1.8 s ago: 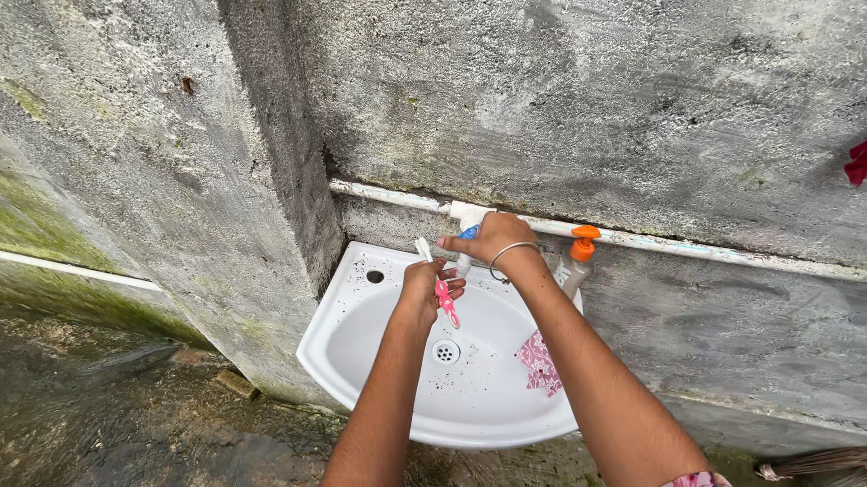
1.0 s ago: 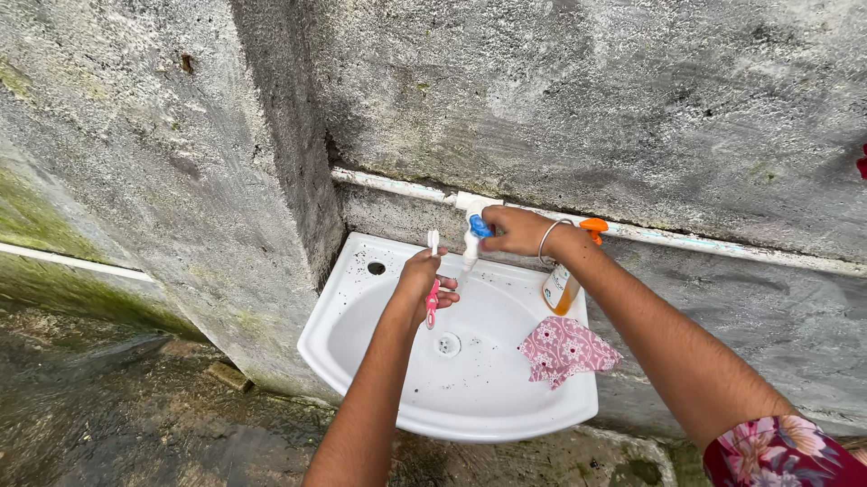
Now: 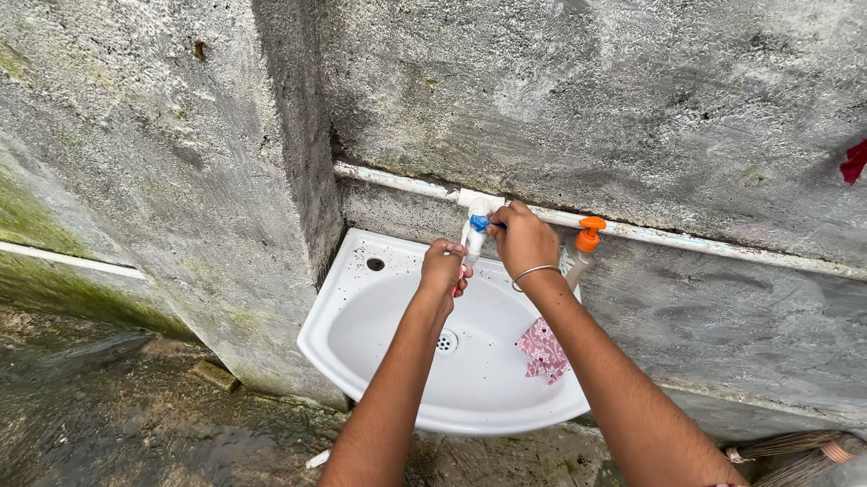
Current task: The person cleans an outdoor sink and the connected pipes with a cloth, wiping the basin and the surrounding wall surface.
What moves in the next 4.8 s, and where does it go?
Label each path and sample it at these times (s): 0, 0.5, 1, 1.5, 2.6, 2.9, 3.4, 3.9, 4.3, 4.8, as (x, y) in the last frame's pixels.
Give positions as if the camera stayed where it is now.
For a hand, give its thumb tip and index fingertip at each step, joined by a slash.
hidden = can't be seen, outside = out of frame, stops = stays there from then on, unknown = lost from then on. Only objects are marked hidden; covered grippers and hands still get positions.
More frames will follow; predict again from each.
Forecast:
pink and white toothbrush: (461, 260) (462, 246) (463, 247) (460, 255) (458, 241) (456, 236) (462, 242) (465, 232) (461, 237) (471, 255)
left hand: (462, 247)/(463, 251) (462, 243)/(457, 243) (472, 258)/(466, 229) (466, 269)/(457, 244) (459, 253)/(458, 222) (457, 262)/(459, 227) (461, 267)/(462, 234) (465, 252)/(464, 215) (461, 262)/(462, 227) (471, 260)/(484, 252)

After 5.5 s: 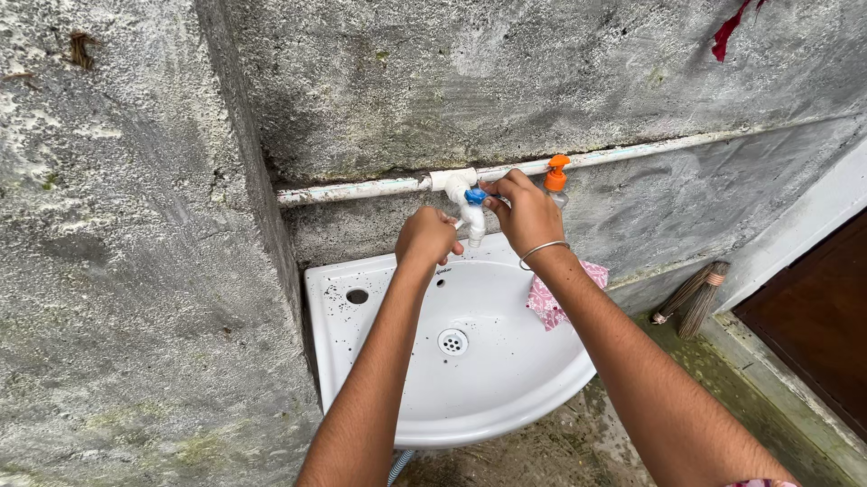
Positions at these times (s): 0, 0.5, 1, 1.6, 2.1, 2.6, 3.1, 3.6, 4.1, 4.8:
pink and white toothbrush: (450, 229) (439, 225) (449, 220) (453, 209) (440, 211) (450, 216) (467, 227) (467, 241) (465, 218) (441, 224)
left hand: (448, 232)/(455, 229) (436, 220)/(443, 225) (444, 235)/(440, 202) (456, 240)/(447, 194) (432, 239)/(432, 194) (443, 252)/(444, 206) (474, 243)/(467, 216) (468, 256)/(457, 223) (479, 252)/(461, 212) (460, 241)/(437, 212)

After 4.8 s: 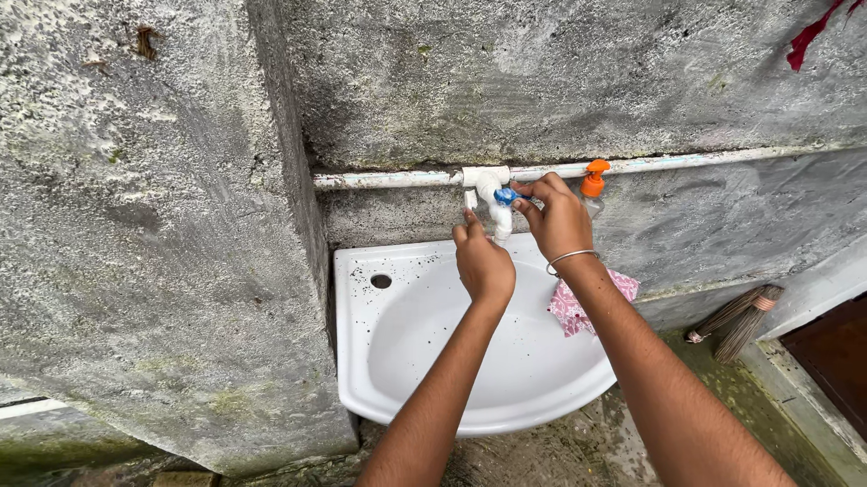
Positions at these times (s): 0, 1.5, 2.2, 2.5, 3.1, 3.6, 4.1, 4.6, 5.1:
pink and white toothbrush: (471, 216) (452, 194) (465, 204) (474, 215) (469, 226) (467, 227) (459, 214) (439, 240) (442, 255)
left hand: (489, 235)/(469, 203) (448, 188)/(449, 195) (469, 204)/(474, 201) (481, 209)/(483, 205) (474, 222)/(477, 219) (470, 225)/(472, 220) (462, 215)/(461, 215) (439, 241)/(445, 223) (449, 278)/(447, 264)
right hand: (514, 203)/(515, 188) (514, 202)/(517, 185) (516, 201)/(517, 185) (513, 199)/(515, 183) (520, 198)/(520, 182) (518, 199)/(518, 183) (518, 198)/(519, 184) (501, 227)/(515, 182) (448, 313)/(425, 323)

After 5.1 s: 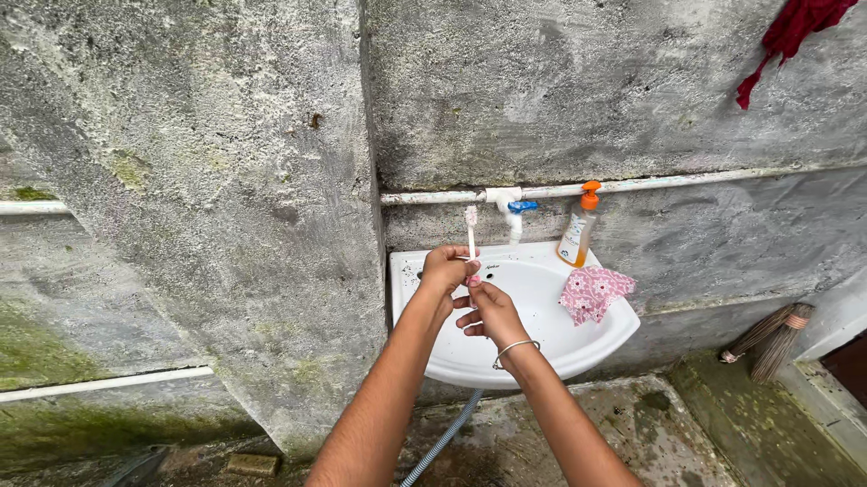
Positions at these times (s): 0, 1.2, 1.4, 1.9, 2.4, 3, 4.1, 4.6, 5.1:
pink and white toothbrush: (471, 248) (654, 321) (695, 322) (759, 368) (809, 339) (840, 304) (723, 256) (677, 267) (588, 295)
left hand: (476, 265)/(475, 257) (606, 326)/(579, 300) (634, 350)/(601, 318) (713, 414)/(672, 353) (738, 400)/(697, 332) (827, 391)/(782, 330) (739, 296)/(704, 249) (707, 306)/(677, 269) (617, 320)/(595, 288)
right hand: (474, 282)/(460, 291) (660, 345)/(657, 329) (701, 352)/(697, 331) (768, 396)/(739, 378) (831, 361)/(798, 345) (849, 327)/(821, 310) (732, 271)/(718, 267) (682, 275)/(672, 275) (594, 299)/(585, 297)

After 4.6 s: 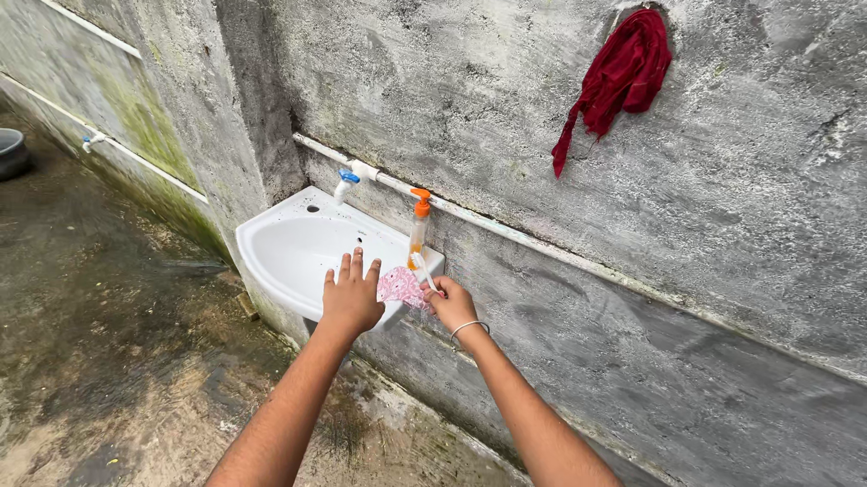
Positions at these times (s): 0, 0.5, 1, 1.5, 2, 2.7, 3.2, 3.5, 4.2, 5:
pink and white toothbrush: (431, 283) (441, 305) (423, 293) (417, 287) (421, 282) (434, 274) (434, 273) (437, 271) (432, 270) (439, 275)
left hand: (378, 303)/(374, 258) (401, 316)/(401, 279) (400, 309)/(399, 284) (404, 302)/(397, 293) (396, 315)/(400, 299) (394, 313)/(397, 299) (394, 316)/(399, 301) (392, 314)/(398, 299) stops
right hand: (426, 290)/(423, 288) (442, 311)/(439, 306) (422, 298)/(423, 295) (417, 291)/(419, 293) (418, 284)/(420, 286) (433, 277)/(432, 278) (435, 276)/(438, 278) (439, 273)/(441, 274) (435, 273)/(436, 275) (437, 277)/(437, 280)

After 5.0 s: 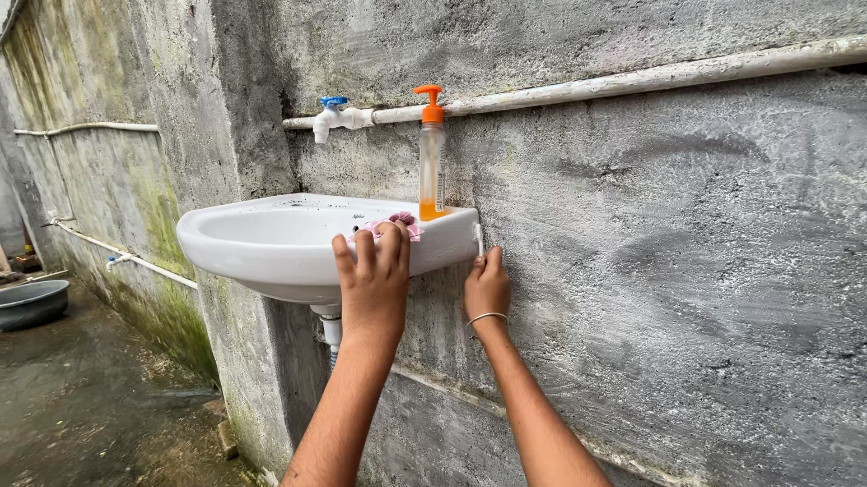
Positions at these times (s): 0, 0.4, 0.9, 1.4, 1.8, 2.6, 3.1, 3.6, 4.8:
pink and white toothbrush: (481, 250) (477, 263) (453, 282) (481, 252) (484, 250) (469, 241) (471, 258) (475, 229) (464, 244)
pink patterned cloth: (390, 227) (396, 227) (396, 225) (392, 225) (395, 228) (396, 229) (394, 227) (396, 226) (364, 214)
left hand: (383, 279)/(390, 225) (382, 277)/(397, 217) (380, 277)/(397, 216) (377, 275)/(394, 218) (375, 279)/(396, 220) (378, 280)/(396, 221) (380, 277)/(395, 220) (377, 277)/(394, 219) (374, 240)/(342, 198)
right hand: (477, 254)/(478, 263) (472, 266)/(474, 273) (455, 289)/(455, 298) (480, 256)/(482, 259) (484, 258)/(487, 254) (473, 253)/(472, 241) (472, 268)/(473, 261) (474, 236)/(471, 229) (461, 251)/(458, 239)

